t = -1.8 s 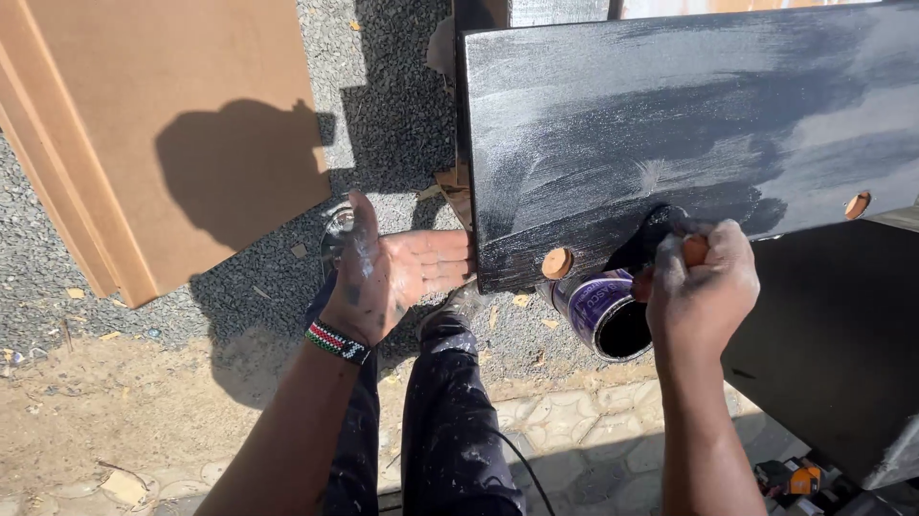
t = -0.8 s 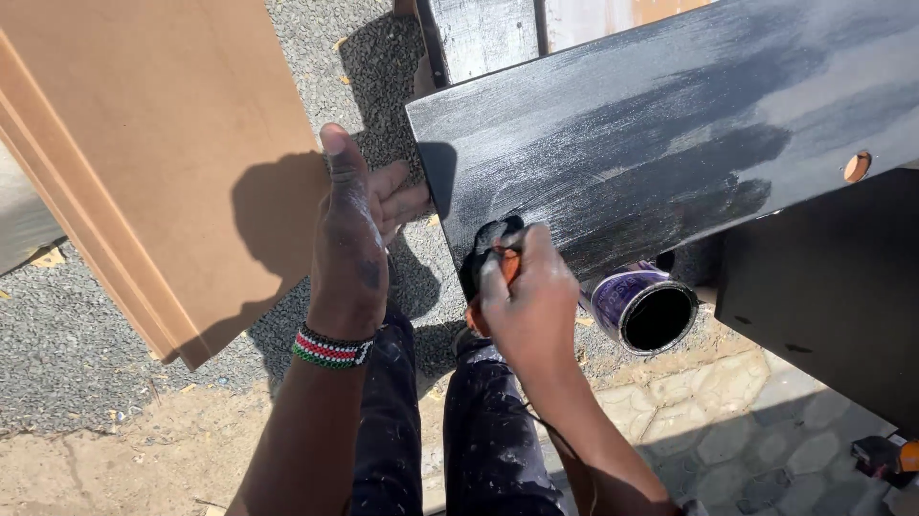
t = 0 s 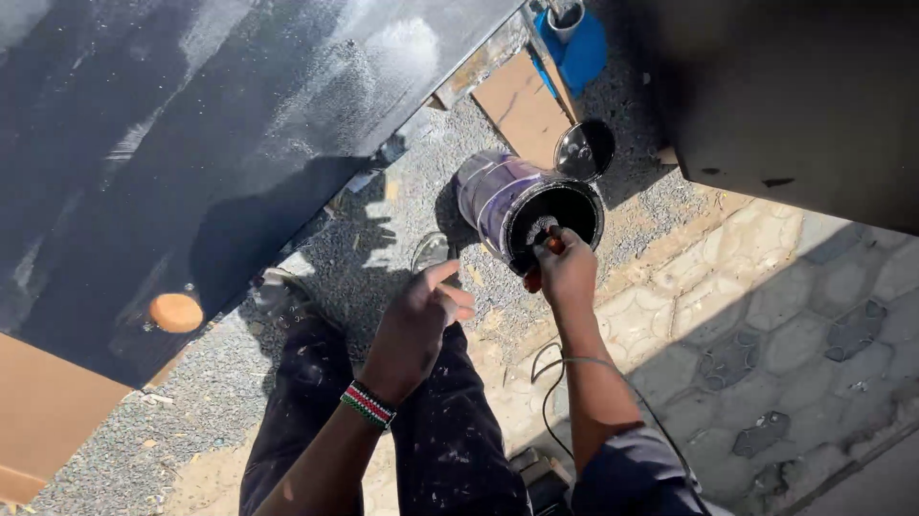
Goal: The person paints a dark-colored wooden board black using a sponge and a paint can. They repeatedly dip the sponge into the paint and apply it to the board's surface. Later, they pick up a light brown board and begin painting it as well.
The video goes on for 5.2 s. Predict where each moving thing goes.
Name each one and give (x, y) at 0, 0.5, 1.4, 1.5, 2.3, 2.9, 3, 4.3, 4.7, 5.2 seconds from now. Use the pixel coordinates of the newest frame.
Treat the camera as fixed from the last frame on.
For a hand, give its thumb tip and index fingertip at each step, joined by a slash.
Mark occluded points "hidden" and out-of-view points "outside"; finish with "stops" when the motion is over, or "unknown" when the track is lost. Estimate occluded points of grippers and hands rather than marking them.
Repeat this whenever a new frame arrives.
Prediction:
black-painted board with two round holes: (187, 115) (187, 115) (187, 115) (187, 115) (187, 115) (187, 115) (187, 115) (187, 115) (365, 58) (330, 92)
paint-soaked sponge with orange end: (546, 241) (527, 217) (534, 237) (527, 242) (535, 210) (545, 232) (538, 233) outside outside outside
left hand: (453, 304)/(461, 264) (490, 250)/(483, 233) (468, 218)/(484, 227) (468, 219)/(483, 229) (466, 217)/(482, 231) (468, 214)/(482, 223) (471, 212)/(484, 217) outside outside outside
right hand: (536, 248)/(549, 233) (527, 218)/(532, 210) (534, 227)/(541, 231) (531, 230)/(528, 237) (532, 214)/(539, 208) (540, 214)/(545, 219) (541, 217)/(543, 230) outside outside outside

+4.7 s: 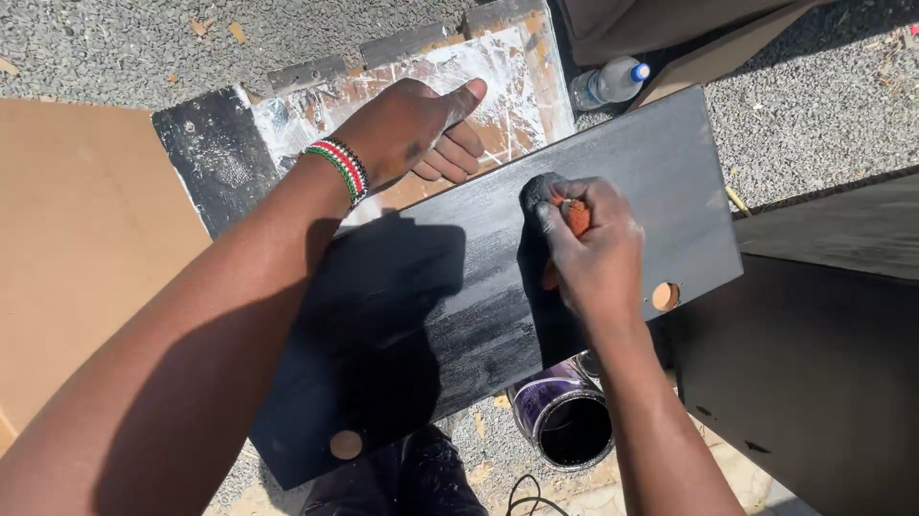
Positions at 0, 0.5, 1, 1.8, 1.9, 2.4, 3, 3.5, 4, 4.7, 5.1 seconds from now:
black-painted board with two round holes: (495, 284) (468, 287) (476, 275) (493, 270) (475, 267) (432, 267) (447, 367) stops
paint-soaked sponge with orange end: (557, 208) (439, 256) (642, 140) (696, 108) (582, 163) (571, 305) (560, 459) (557, 410) (551, 402) (550, 428) (554, 439)
left hand: (485, 82)/(478, 166) (481, 53)/(474, 157) (476, 47)/(470, 150) (478, 92)/(444, 173) (462, 73)/(464, 169) (394, 114)/(354, 156) (512, 460)/(538, 447) (519, 448)/(517, 445) (520, 446)/(516, 442) (528, 439)/(521, 415) (529, 443)/(517, 420)
right hand: (546, 208)/(556, 202) (444, 256)/(444, 245) (641, 141)/(645, 135) (691, 114)/(703, 106) (585, 165)/(585, 161) (189, 358)/(208, 341) (555, 448)/(557, 456) (553, 416)/(562, 407) (555, 406)/(554, 402) (555, 423)/(563, 424) (555, 431)/(562, 431)

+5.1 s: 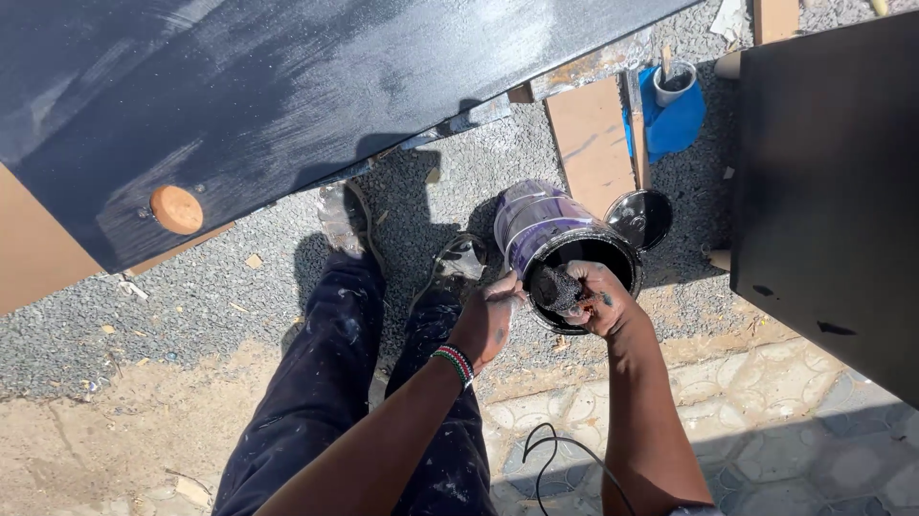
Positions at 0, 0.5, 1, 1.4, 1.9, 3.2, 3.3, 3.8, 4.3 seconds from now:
black-painted board with two round holes: (302, 72) (302, 72) outside outside outside outside outside outside (292, 10)
paint-soaked sponge with orange end: (560, 292) (687, 169) (627, 168) (640, 25) outside outside outside outside (434, 213)
left hand: (527, 296)/(518, 273) (485, 163)/(504, 115) (383, 191)/(435, 153) outside outside outside unknown
right hand: (562, 282)/(571, 284) (714, 167)/(733, 161) (665, 150)/(633, 132) (675, 32)/(687, 57) outside outside outside outside (417, 196)/(429, 226)

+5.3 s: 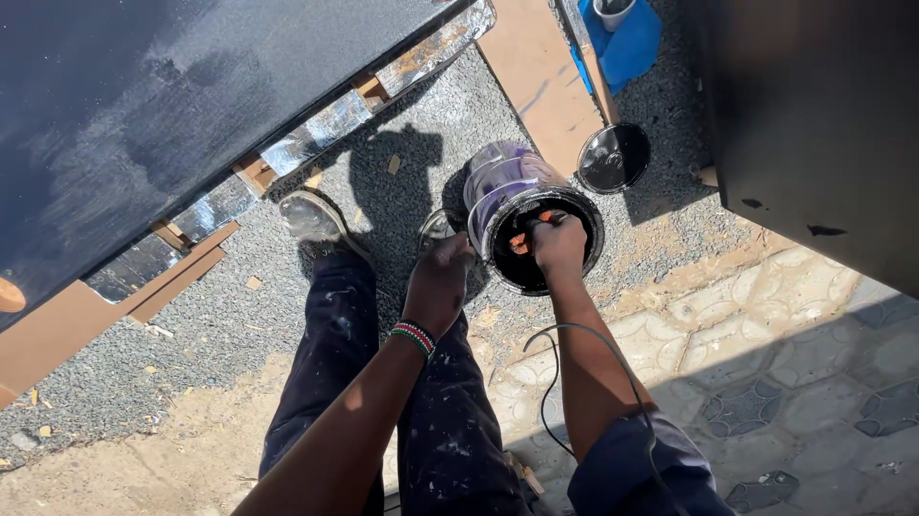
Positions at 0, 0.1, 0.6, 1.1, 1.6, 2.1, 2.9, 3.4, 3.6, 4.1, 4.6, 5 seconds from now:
paint-soaked sponge with orange end: (534, 226) (531, 232) (525, 253) (560, 244) outside (339, 6) outside outside outside (488, 265) (528, 226) (523, 233)
left hand: (467, 256)/(469, 240) (469, 261)/(474, 247) (478, 245)/(476, 227) (482, 259)/(485, 239) (372, 167)/(386, 89) (23, 191)/(48, 221) outside (46, 225)/(48, 248) (141, 288)/(148, 309) (407, 259)/(428, 263) (482, 266)/(479, 252) (478, 263)/(474, 245)
right hand: (545, 224)/(547, 223) (551, 222)/(559, 218) (525, 236)/(534, 242) (562, 231)/(567, 219) outside (360, 50)/(358, 34) outside outside outside (491, 264)/(490, 261) (532, 231)/(538, 225) (541, 228)/(535, 228)

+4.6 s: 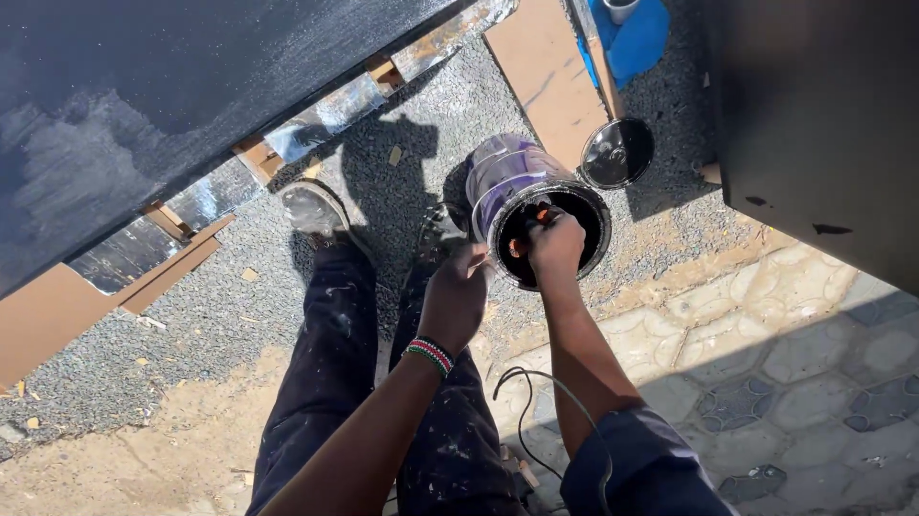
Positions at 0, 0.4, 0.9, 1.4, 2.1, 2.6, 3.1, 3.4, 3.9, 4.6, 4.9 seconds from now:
black-painted board with two round holes: (151, 93) (151, 93) (151, 93) (151, 93) outside outside outside outside outside outside outside
paint-soaked sponge with orange end: (534, 221) (529, 228) (531, 252) (564, 240) (187, 174) (180, 137) (262, 25) outside (1, 107) outside outside
left hand: (491, 262)/(488, 247) (487, 259)/(482, 241) (489, 259)/(490, 237) (450, 263)/(469, 236) outside outside outside outside outside outside outside
right hand: (538, 226)/(545, 220) (548, 224)/(542, 223) (531, 236)/(535, 240) (564, 226)/(564, 226) (205, 185)/(177, 157) (198, 163)/(171, 122) (264, 40)/(269, 24) outside outside/(4, 101) outside outside

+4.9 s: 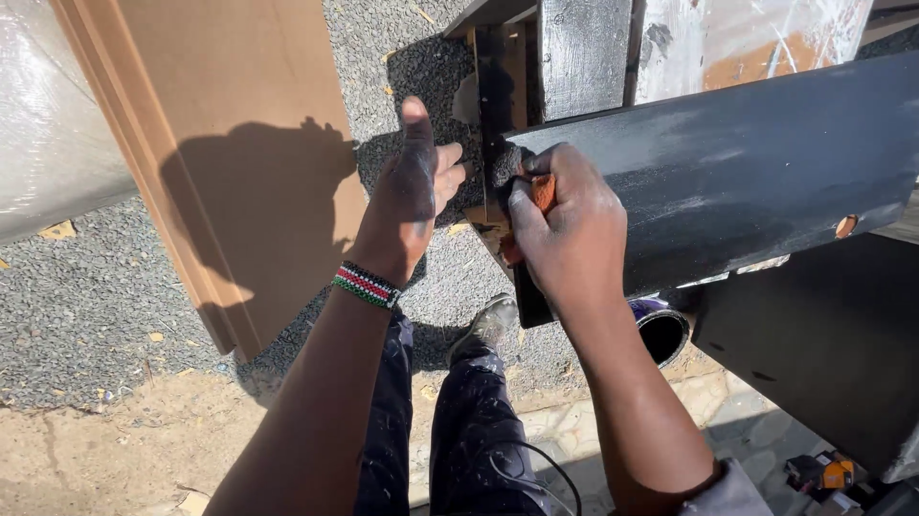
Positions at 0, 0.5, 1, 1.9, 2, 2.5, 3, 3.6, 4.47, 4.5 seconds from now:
black-painted board with two round holes: (725, 186) (731, 193) (750, 201) (753, 176) (741, 174) (720, 182) (706, 279) (580, 492) outside outside
paint-soaked sponge with orange end: (526, 183) (529, 348) (689, 390) (750, 176) (666, 223) (777, 299) (683, 387) outside outside outside
left hand: (404, 114)/(463, 150) (409, 210)/(489, 206) (644, 309)/(610, 266) (840, 97)/(763, 81) (814, 78)/(740, 66) (748, 35)/(682, 59) (808, 234)/(746, 228) outside outside outside
right hand: (525, 193)/(533, 185) (522, 362)/(535, 348) (689, 376)/(687, 369) (746, 180)/(749, 183) (667, 226)/(660, 224) (776, 305)/(781, 293) (694, 383)/(691, 382) outside outside outside

